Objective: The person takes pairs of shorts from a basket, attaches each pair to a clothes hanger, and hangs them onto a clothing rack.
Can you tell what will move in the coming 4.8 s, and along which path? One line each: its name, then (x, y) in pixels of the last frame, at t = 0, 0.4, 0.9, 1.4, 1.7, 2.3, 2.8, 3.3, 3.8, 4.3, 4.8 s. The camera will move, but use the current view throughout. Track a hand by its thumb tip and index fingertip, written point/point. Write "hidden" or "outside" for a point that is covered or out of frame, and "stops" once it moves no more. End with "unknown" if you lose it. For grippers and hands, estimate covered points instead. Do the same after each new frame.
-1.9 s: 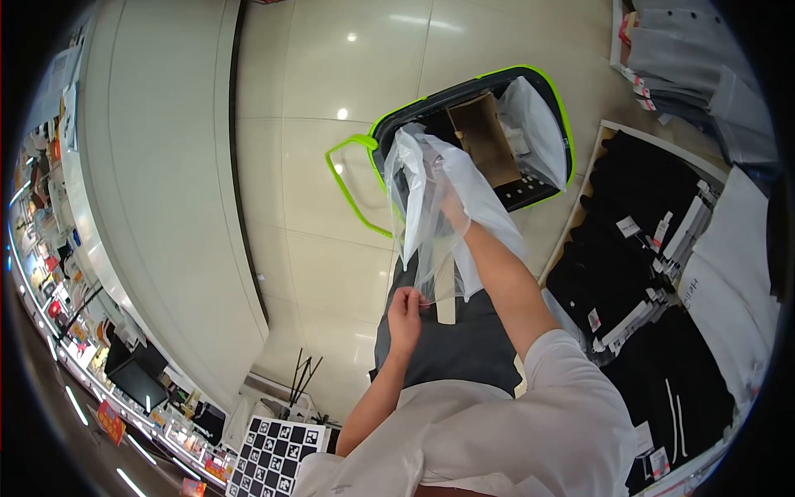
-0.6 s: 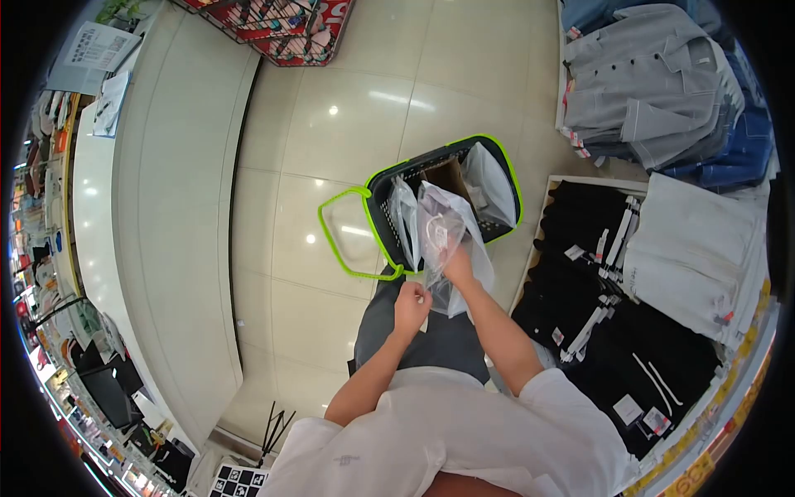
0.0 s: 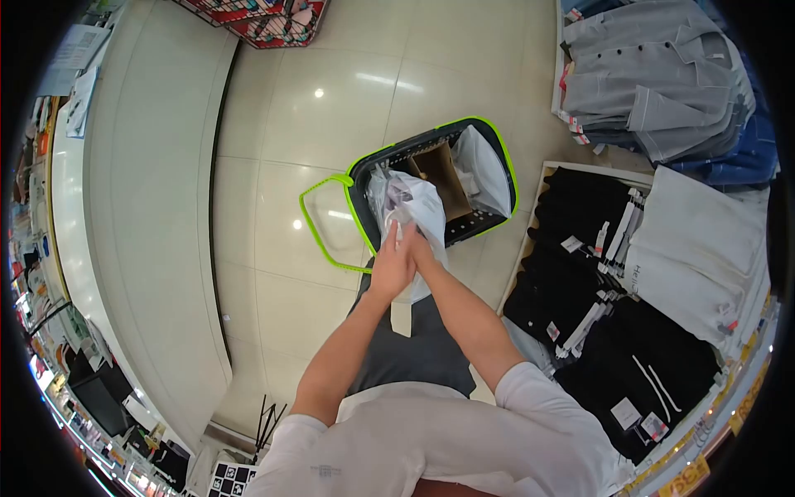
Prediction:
lilac drawstring shorts: (404, 205) (414, 225) (433, 259) (459, 313) (508, 282) (523, 294) (538, 322) (575, 340) (610, 342) (598, 451) (540, 469)
translucent plastic bag: (416, 224) (426, 228) (427, 227) (434, 220) (441, 220) (416, 203) (399, 209) (394, 209) (408, 215) stops
left hand: (408, 260)/(410, 226) (393, 232)/(396, 227) (393, 237)/(395, 228) (391, 247)/(387, 245) (430, 279)/(423, 268) (399, 284)/(389, 277) (374, 248)/(364, 242) (362, 241)/(354, 240) (417, 262)/(389, 249) (628, 382)/(644, 336) (547, 432)/(550, 419)
right hand: (397, 247)/(398, 228) (413, 272)/(419, 259) (461, 294)/(464, 276) (487, 344)/(496, 312) (488, 324)/(492, 296) (494, 372)/(492, 347) (552, 403)/(554, 376) (608, 412)/(607, 406) (626, 388)/(632, 363) outside/(598, 466) outside

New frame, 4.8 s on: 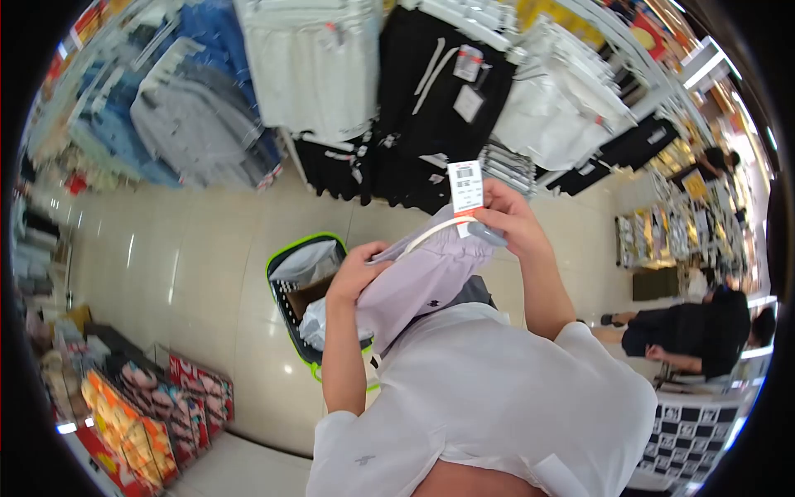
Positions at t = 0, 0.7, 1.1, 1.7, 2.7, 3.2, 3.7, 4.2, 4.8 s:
lilac drawstring shorts: (416, 273) (492, 221) (551, 225) (614, 208) (616, 221) (631, 219) (681, 176) (703, 179) (694, 161)
left hand: (394, 265)/(396, 254) (485, 216)/(474, 213) (553, 196)/(538, 198) (615, 180)/(601, 184) (614, 183)/(602, 192) (618, 185)/(608, 179) (669, 131)/(673, 116) (695, 148)/(700, 122) (709, 91)/(695, 65)
right hand: (478, 216)/(471, 198) (541, 223)/(535, 210) (583, 219)/(578, 203) (622, 191)/(620, 182) (608, 228)/(602, 221) (653, 196)/(650, 193) (704, 174)/(704, 168) (734, 157)/(732, 152) (737, 138)/(733, 138)

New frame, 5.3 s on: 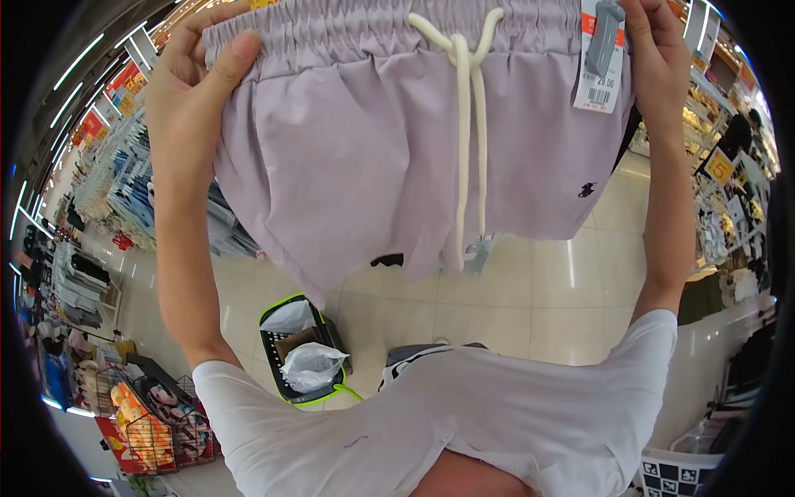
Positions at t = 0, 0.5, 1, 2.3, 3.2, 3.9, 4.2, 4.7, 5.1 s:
lilac drawstring shorts: (416, 137) (425, 183) (435, 171) (274, 225) (268, 207) (264, 241) (253, 237) (260, 219) (267, 217)
left hand: (249, 33)/(241, 11) (389, 58)/(378, 12) (389, 159)/(387, 145) (286, 233)/(277, 208) (267, 234)/(267, 229) (238, 230)/(251, 241) (213, 231)/(225, 242) (217, 207)/(227, 221) (223, 213)/(234, 224)
right hand: (630, 0)/(625, 12) (605, 45)/(572, 22) (476, 73)/(469, 58) (273, 224)/(285, 211) (274, 205)/(280, 197) (259, 228)/(268, 220) (263, 222)/(269, 214) (289, 193)/(299, 191) (287, 196)/(295, 189)

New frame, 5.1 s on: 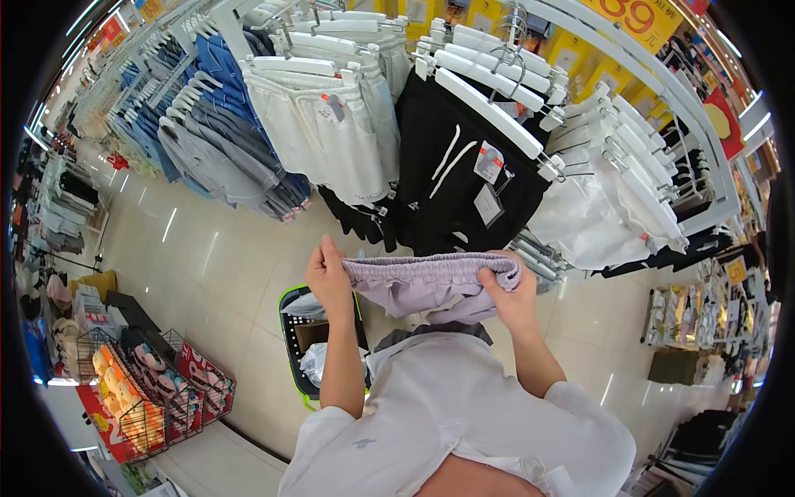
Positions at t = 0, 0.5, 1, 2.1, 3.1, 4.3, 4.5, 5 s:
lilac drawstring shorts: (429, 283) (452, 261) (384, 269) (489, 243) (500, 261) (523, 297) (542, 311) (539, 313)
white clip hanger: (488, 80) (488, 80) (488, 80) (488, 80) (488, 80) (576, 203) (559, 264) (548, 286)
left hand: (325, 238)/(342, 258) (434, 292)/(422, 260) (363, 261)/(358, 247) (390, 200)/(388, 199) (477, 258)/(470, 259) (507, 275)/(487, 250) (534, 278)/(518, 244) (537, 266)/(530, 265)
right hand: (481, 271)/(486, 257) (444, 281)/(460, 255) (461, 257)/(450, 237) (581, 224)/(583, 223) (565, 135)/(586, 118) (615, 261)/(610, 264) (598, 298)/(590, 304) (584, 311)/(583, 308)

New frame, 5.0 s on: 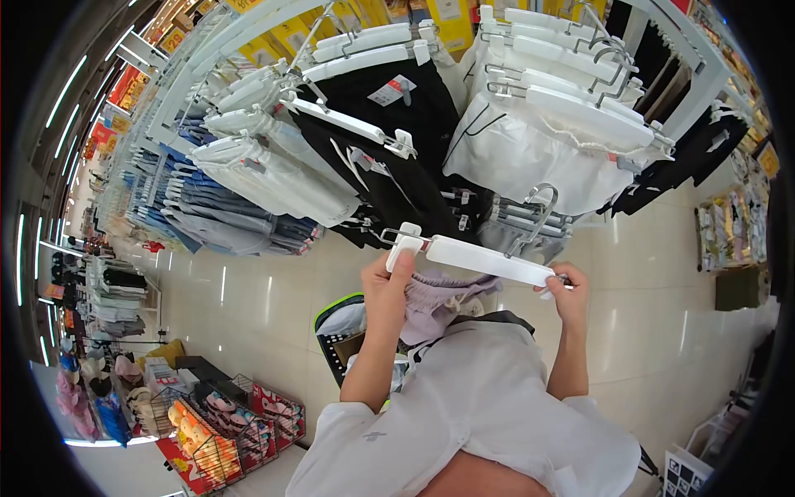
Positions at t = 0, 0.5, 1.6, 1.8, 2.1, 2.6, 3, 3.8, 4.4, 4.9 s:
lilac drawstring shorts: (435, 302) (406, 278) (428, 303) (426, 302) (424, 300) (430, 302) (419, 275) (393, 315) (405, 309) (402, 315)
white clip hanger: (487, 261) (475, 282) (471, 291) (474, 283) (458, 295) (448, 287) (426, 296) (397, 301) (395, 272) (410, 273)
left hand: (404, 254)/(417, 251) (459, 294)/(458, 280) (400, 267)/(417, 259) (394, 267)/(409, 262) (400, 270)/(416, 262) (415, 270)/(421, 278) (314, 270)/(346, 270) (272, 297)/(266, 285) (292, 278)/(304, 263) (297, 261)/(325, 276)
right hand: (548, 278)/(548, 275) (472, 298)/(476, 263) (456, 307)/(458, 280) (463, 301)/(464, 275) (446, 313)/(450, 287) (428, 306)/(442, 274) (440, 364)/(433, 347) (473, 304)/(464, 293) (508, 290)/(498, 271) (493, 318)/(485, 314)

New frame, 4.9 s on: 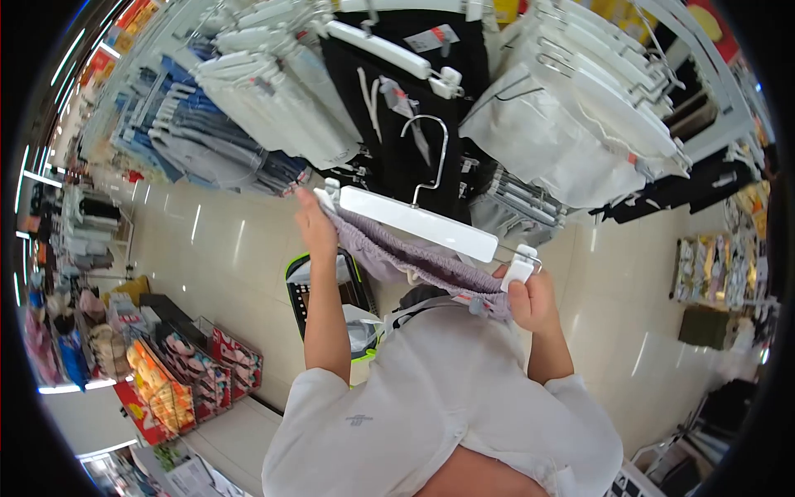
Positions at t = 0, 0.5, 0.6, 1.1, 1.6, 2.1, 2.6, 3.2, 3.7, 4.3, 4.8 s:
lilac drawstring shorts: (410, 263) (361, 256) (357, 263) (373, 313) (445, 338) (560, 399) (511, 379) (351, 319) (329, 323) (329, 336) (349, 297)
white clip hanger: (417, 222) (386, 231) (385, 239) (380, 290) (452, 315) (540, 360) (513, 339) (355, 298) (328, 310) (319, 281) (318, 236)
left hand: (299, 188)/(324, 211) (411, 309)/(397, 288) (427, 328)/(414, 306) (428, 365)/(424, 352) (495, 378)/(489, 367) (552, 403)/(537, 401) (498, 371)/(492, 363) (370, 354)/(366, 346) (346, 338)/(340, 331) (333, 275)/(319, 255) (261, 261)/(269, 258)
right hand: (510, 280)/(499, 276) (451, 292)/(446, 286) (446, 297)/(441, 290) (430, 320)/(430, 312) (502, 335)/(502, 340) (556, 344)/(551, 337) (526, 284)/(496, 324) (395, 261)/(381, 289) (308, 289)/(341, 287) (460, 274)/(397, 321) (441, 202)/(416, 211)

